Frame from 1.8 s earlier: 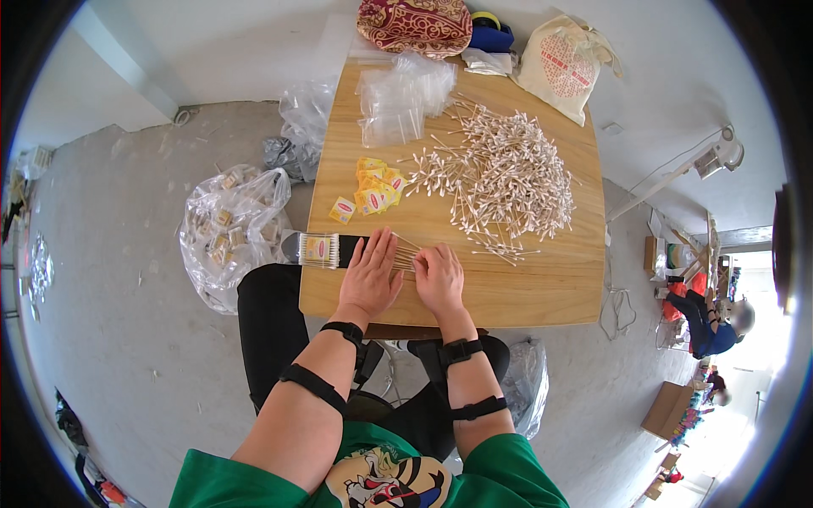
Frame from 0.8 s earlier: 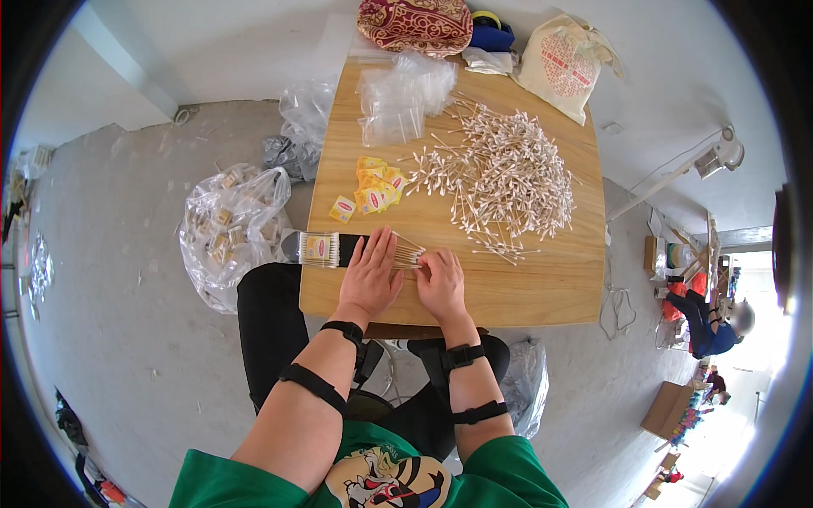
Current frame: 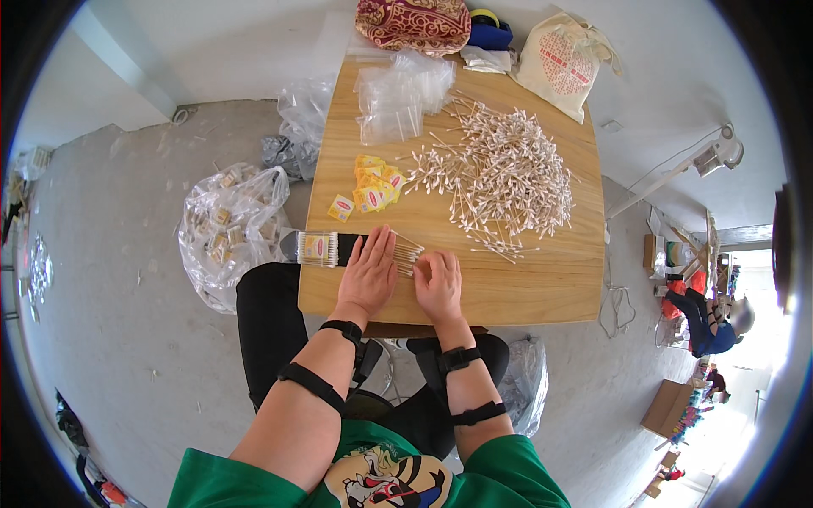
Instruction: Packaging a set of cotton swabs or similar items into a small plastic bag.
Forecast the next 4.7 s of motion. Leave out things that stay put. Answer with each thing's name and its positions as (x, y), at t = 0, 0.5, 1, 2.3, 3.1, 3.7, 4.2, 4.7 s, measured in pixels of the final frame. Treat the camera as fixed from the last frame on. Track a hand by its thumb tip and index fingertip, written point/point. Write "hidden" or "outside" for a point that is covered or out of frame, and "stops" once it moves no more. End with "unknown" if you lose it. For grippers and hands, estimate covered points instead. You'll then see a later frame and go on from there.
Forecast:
right hand: (417, 270)/(422, 257) (400, 270)/(403, 240) (510, 267)/(516, 261) (420, 242)/(423, 243) (401, 282)/(412, 251) (404, 269)/(411, 238) (394, 270)/(404, 238) (392, 267)/(404, 235)

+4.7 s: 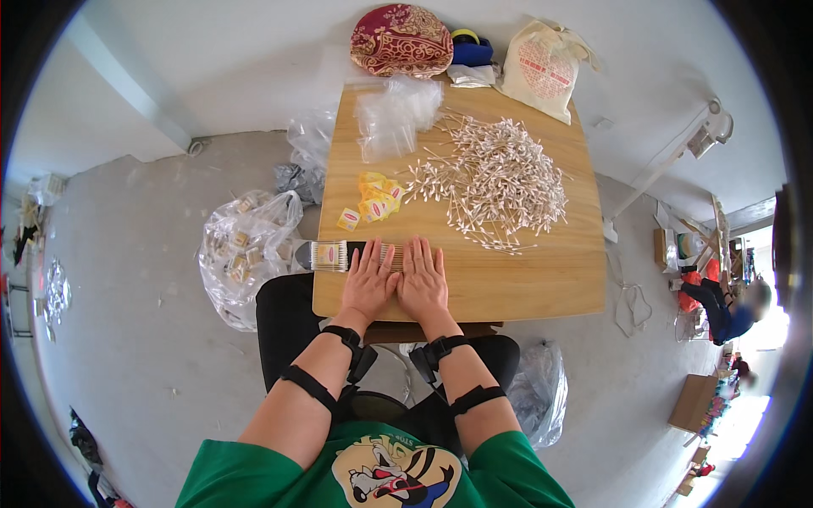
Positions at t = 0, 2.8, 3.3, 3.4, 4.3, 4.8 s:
right hand: (400, 274)/(409, 244) (426, 271)/(419, 265) (427, 271)/(420, 259) (427, 271)/(420, 257) (405, 273)/(411, 243) (408, 270)/(414, 242)

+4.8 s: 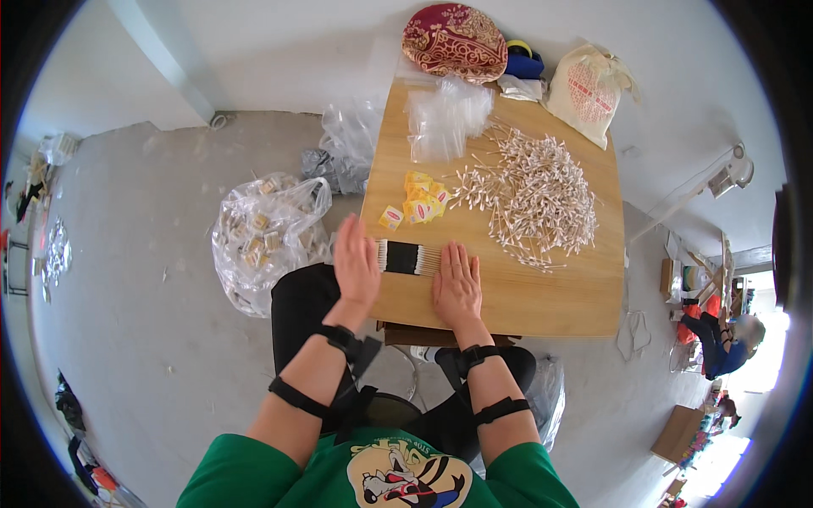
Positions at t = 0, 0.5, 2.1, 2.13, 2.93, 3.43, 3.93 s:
bunch of cotton swabs: (429, 260) (414, 263) (391, 256) (392, 257) (368, 252) (373, 255) hidden
left hand: (375, 242)/(367, 222) (357, 226)/(357, 240) (334, 226)/(340, 208) (331, 227)/(343, 208) (321, 228)/(349, 212) (362, 236)/(366, 217) (432, 270)/(432, 244)
right hand: (439, 275)/(448, 247) (427, 277)/(434, 248) (415, 254)/(421, 231) (414, 252)/(418, 230) (382, 250)/(390, 227) (423, 259)/(430, 242) (529, 268)/(547, 253)

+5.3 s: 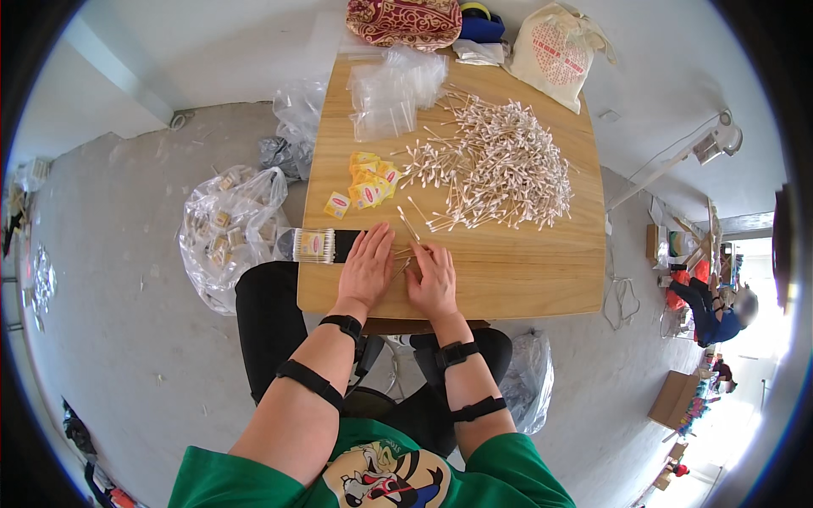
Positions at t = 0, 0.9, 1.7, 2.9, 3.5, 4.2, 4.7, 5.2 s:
right hand: (412, 269)/(415, 248) (410, 272)/(413, 263) (427, 268)/(428, 262) (414, 250)/(418, 241) (414, 247)/(415, 243) (438, 240)/(439, 241) (439, 245)/(440, 244) (430, 250)/(433, 247)

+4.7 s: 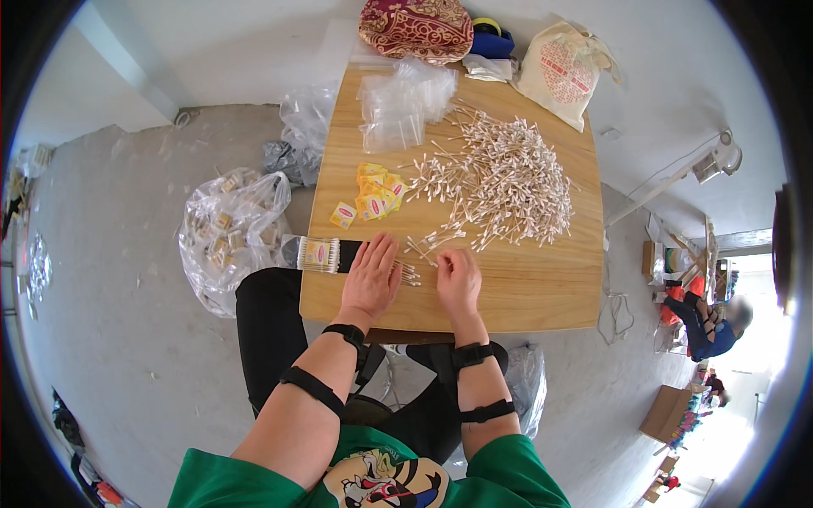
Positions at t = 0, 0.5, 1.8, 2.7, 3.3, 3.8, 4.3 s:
right hand: (441, 258)/(442, 257) (432, 262)/(435, 260) (425, 264)/(427, 258) (426, 228)/(428, 226) (416, 254)/(420, 249) (452, 274)/(455, 272) (458, 256)/(460, 252)

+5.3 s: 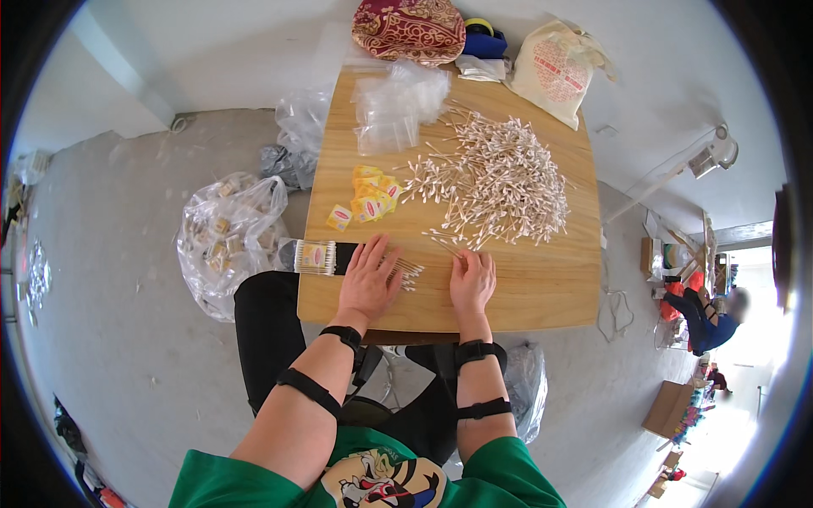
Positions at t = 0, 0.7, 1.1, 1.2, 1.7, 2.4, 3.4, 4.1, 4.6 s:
bunch of cotton swabs: (406, 272) (406, 274) (401, 260) (400, 256) (399, 258) stops
right hand: (457, 258)/(459, 256) (403, 291)/(422, 261) (400, 273)/(413, 243) (402, 271)/(411, 239) (398, 276)/(412, 241) (419, 257)/(420, 249) (439, 259)/(439, 258) (447, 304)/(452, 300) (449, 252)/(451, 250)

